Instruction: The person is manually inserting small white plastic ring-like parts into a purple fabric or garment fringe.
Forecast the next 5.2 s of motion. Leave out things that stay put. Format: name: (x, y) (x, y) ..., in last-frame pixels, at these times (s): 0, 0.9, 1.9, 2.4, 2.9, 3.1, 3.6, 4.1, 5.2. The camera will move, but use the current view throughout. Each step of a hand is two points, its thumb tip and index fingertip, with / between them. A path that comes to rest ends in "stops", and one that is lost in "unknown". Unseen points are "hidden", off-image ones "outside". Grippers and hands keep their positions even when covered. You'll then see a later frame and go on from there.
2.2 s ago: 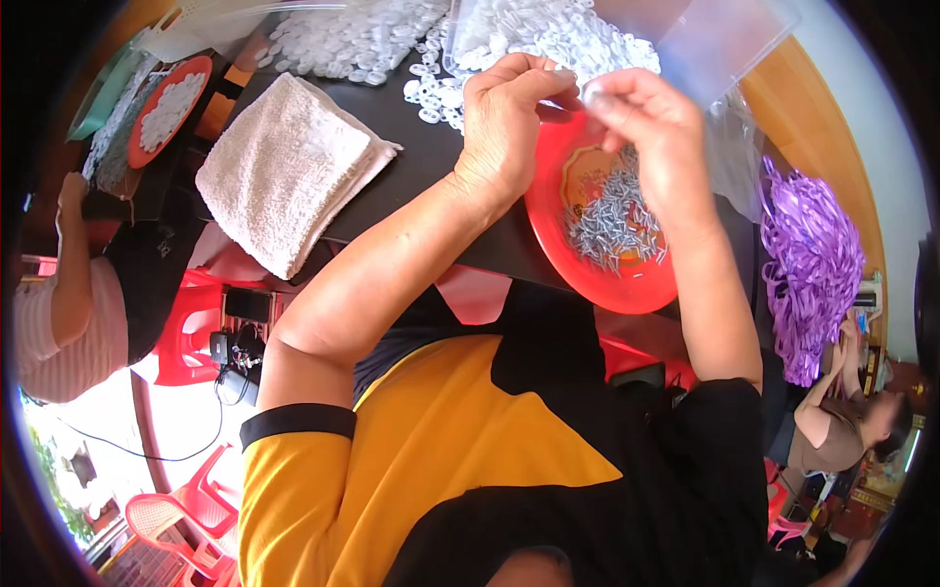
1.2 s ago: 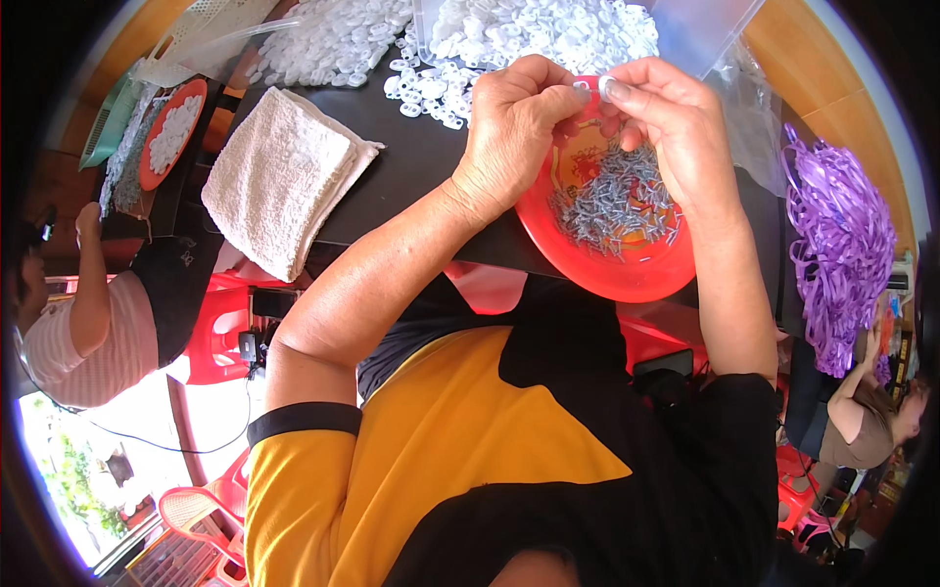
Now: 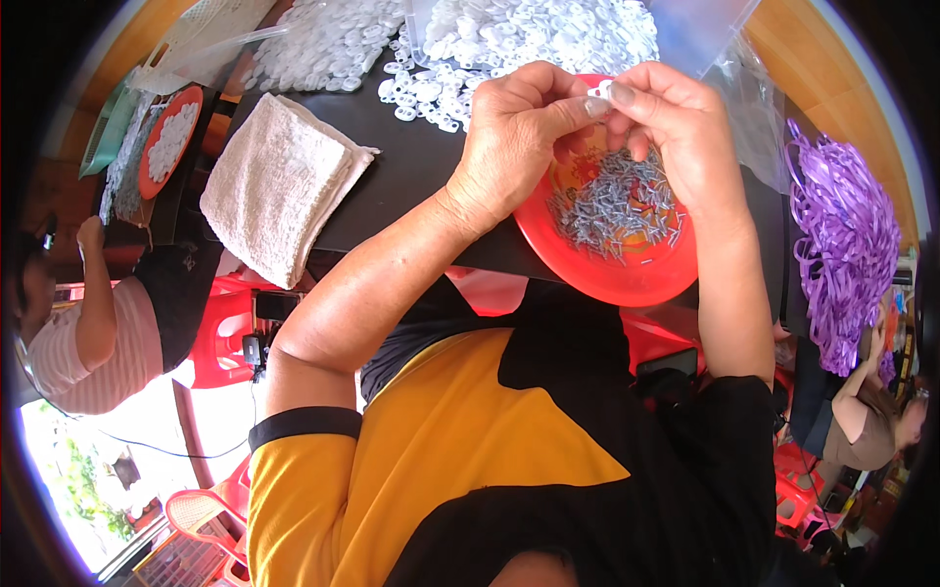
small white plastic ring piece: (595, 94) (609, 127) (606, 135) (604, 142) (601, 132) (603, 136) (608, 127) (614, 118) (536, 58)
small white plastic oval cap: (605, 88) (610, 114) (604, 123) (601, 134) (600, 122) (601, 125) (596, 133) (615, 112) (539, 55)
left hand: (600, 104)/(592, 103) (617, 151)/(612, 103) (620, 156)/(603, 118) (624, 172)/(614, 126) (614, 162)/(604, 117) (605, 158)/(599, 115) (613, 159)/(607, 127) (607, 139)/(604, 100) (533, 75)/(524, 59)
right hand: (615, 86)/(606, 98) (627, 98)/(608, 114) (622, 106)/(609, 135) (621, 118)/(604, 142) (621, 109)/(607, 135) (621, 111)/(609, 139) (612, 116)/(599, 137) (630, 99)/(614, 114) (646, 92)/(629, 102)

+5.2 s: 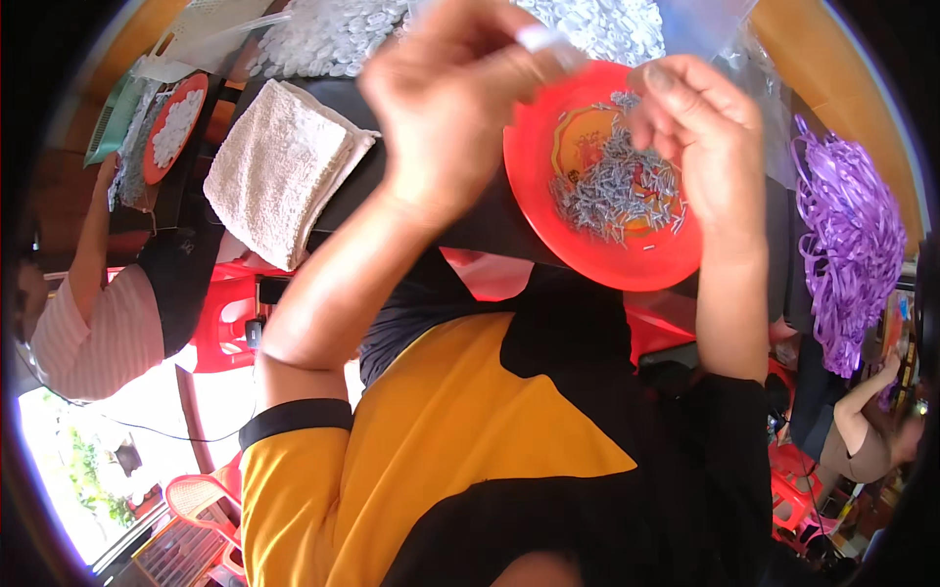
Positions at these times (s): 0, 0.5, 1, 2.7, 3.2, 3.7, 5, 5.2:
small bunch of metal pins: hidden hidden hidden (635, 122) (628, 120) (631, 117) (594, 129) (598, 133)
right hand: (648, 74)/(631, 85) (637, 160)/(631, 149) (635, 128)/(627, 118) (665, 120)/(661, 94) (649, 122)/(645, 120) (649, 127)/(643, 119) (640, 141)/(632, 127) (645, 132)/(634, 122)

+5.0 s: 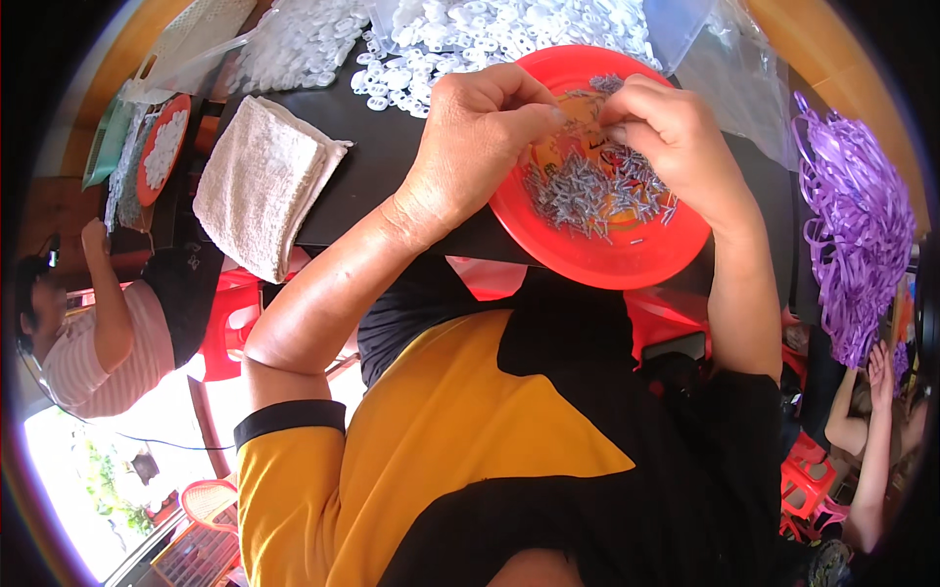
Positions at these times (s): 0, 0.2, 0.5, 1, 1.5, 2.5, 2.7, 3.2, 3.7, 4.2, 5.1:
small bunch of metal pins: (568, 120) (574, 124) (614, 113) (603, 110) (592, 103) (598, 100) (597, 101) (594, 101) (606, 79) (577, 52) (582, 62)
left hand: (557, 112)/(556, 115) (567, 119)/(564, 117) (599, 111)/(605, 135) (590, 103)/(600, 127) (501, 24)/(491, 13) (466, 80)/(469, 67) (459, 81)/(462, 72) (472, 82)/(467, 73) (530, 50)/(522, 49) (562, 58)/(559, 44) (559, 57)/(558, 60)
right hand: (624, 129)/(614, 115) (626, 119)/(614, 109) (633, 106)/(615, 80) (621, 119)/(609, 104) (608, 102)/(602, 102) (611, 102)/(605, 102) (609, 101)/(604, 101) (607, 99)/(600, 99) (617, 75)/(610, 78) (586, 44)/(584, 48) (596, 60)/(589, 60)

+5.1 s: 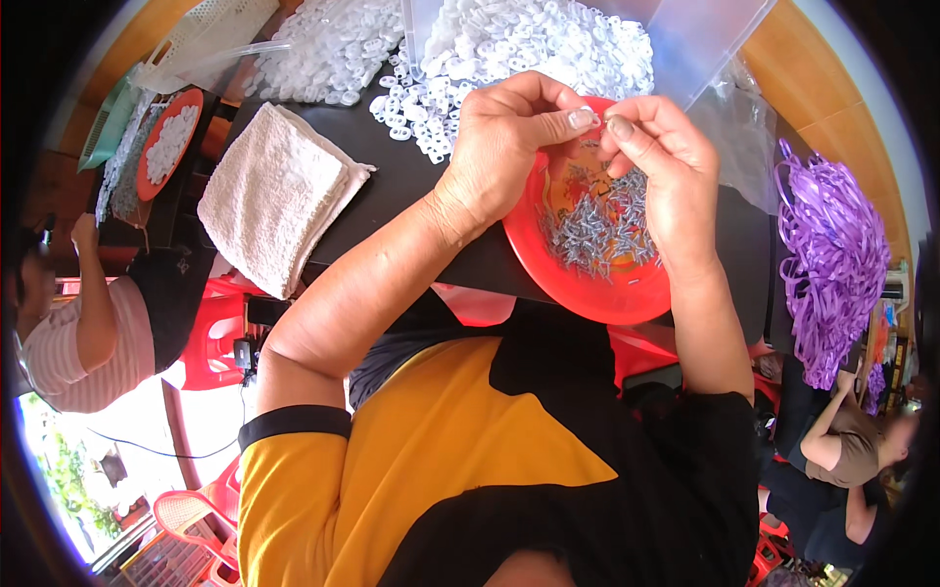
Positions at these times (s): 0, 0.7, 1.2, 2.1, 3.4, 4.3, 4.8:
small white plastic ring piece: (592, 119) (593, 124) (594, 127) (591, 123) (581, 129) (583, 106) (554, 76)
small white plastic oval cap: hidden hidden hidden hidden hidden (592, 40) (582, 105)
left hand: (584, 113)/(582, 115) (582, 118)/(582, 118) (584, 120)/(582, 122) (586, 119)/(582, 128) (579, 129)/(572, 131) (578, 108)/(573, 113) (549, 75)/(557, 86)
right hand: (617, 120)/(609, 119) (612, 123)/(607, 120) (610, 126)/(607, 124) (606, 118)/(602, 121) (592, 128)/(585, 141) (589, 41)/(588, 40) (591, 92)/(585, 100)

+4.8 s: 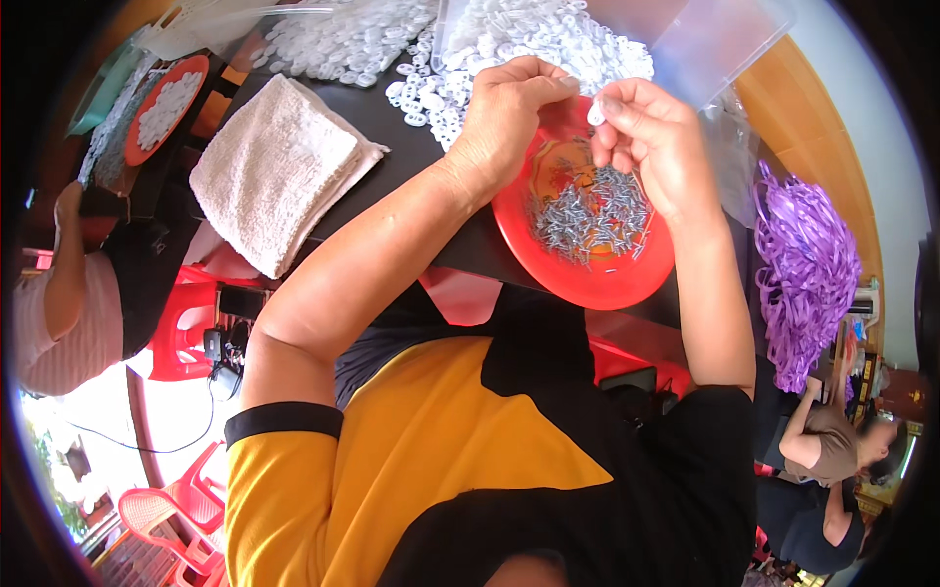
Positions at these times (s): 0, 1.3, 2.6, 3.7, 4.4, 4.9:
small white plastic ring piece: (574, 82) (598, 121) (607, 135) (604, 148) (609, 159) (609, 146)
small white plastic oval cap: (596, 112) (625, 124) (615, 132) (611, 145) (612, 149) (620, 139)
left hand: (571, 81)/(574, 92) (592, 118)/(589, 126) (611, 143)/(600, 144) (609, 160)/(613, 133) (619, 179)/(613, 145) (616, 160)/(600, 154)
right hand: (607, 101)/(598, 108) (636, 124)/(628, 118) (629, 134)/(619, 131) (625, 139)/(608, 151) (631, 140)/(614, 154) (633, 138)/(618, 145)

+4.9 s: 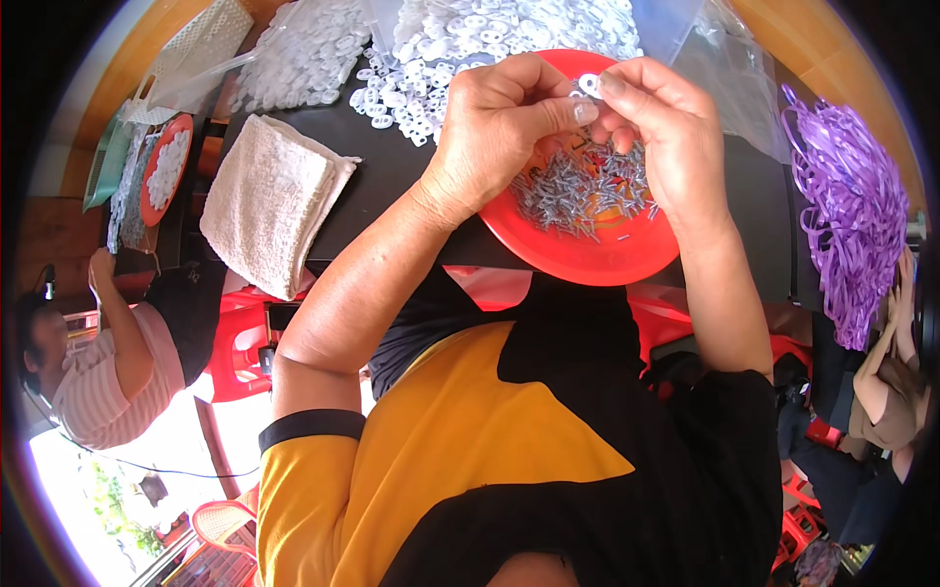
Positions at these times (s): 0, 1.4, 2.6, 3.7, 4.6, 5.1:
small white plastic ring piece: (580, 95) (574, 98) (574, 104) (573, 104) (568, 97) (556, 79)
small white plastic oval cap: (590, 85) (587, 90) (577, 105) (576, 104) (568, 94) (560, 73)
wooden toothpick: hidden hidden (646, 136) (643, 139) (615, 99) (570, 81)
left hand: (592, 110)/(575, 107) (595, 117)/(586, 83) (571, 97)/(567, 98) (565, 100)/(569, 99) (553, 82)/(561, 89) (542, 63)/(553, 68)
right hand: (603, 79)/(592, 92) (604, 81)/(592, 100) (684, 142)/(679, 135) (672, 175)/(667, 170) (639, 123)/(618, 92) (597, 86)/(587, 80)

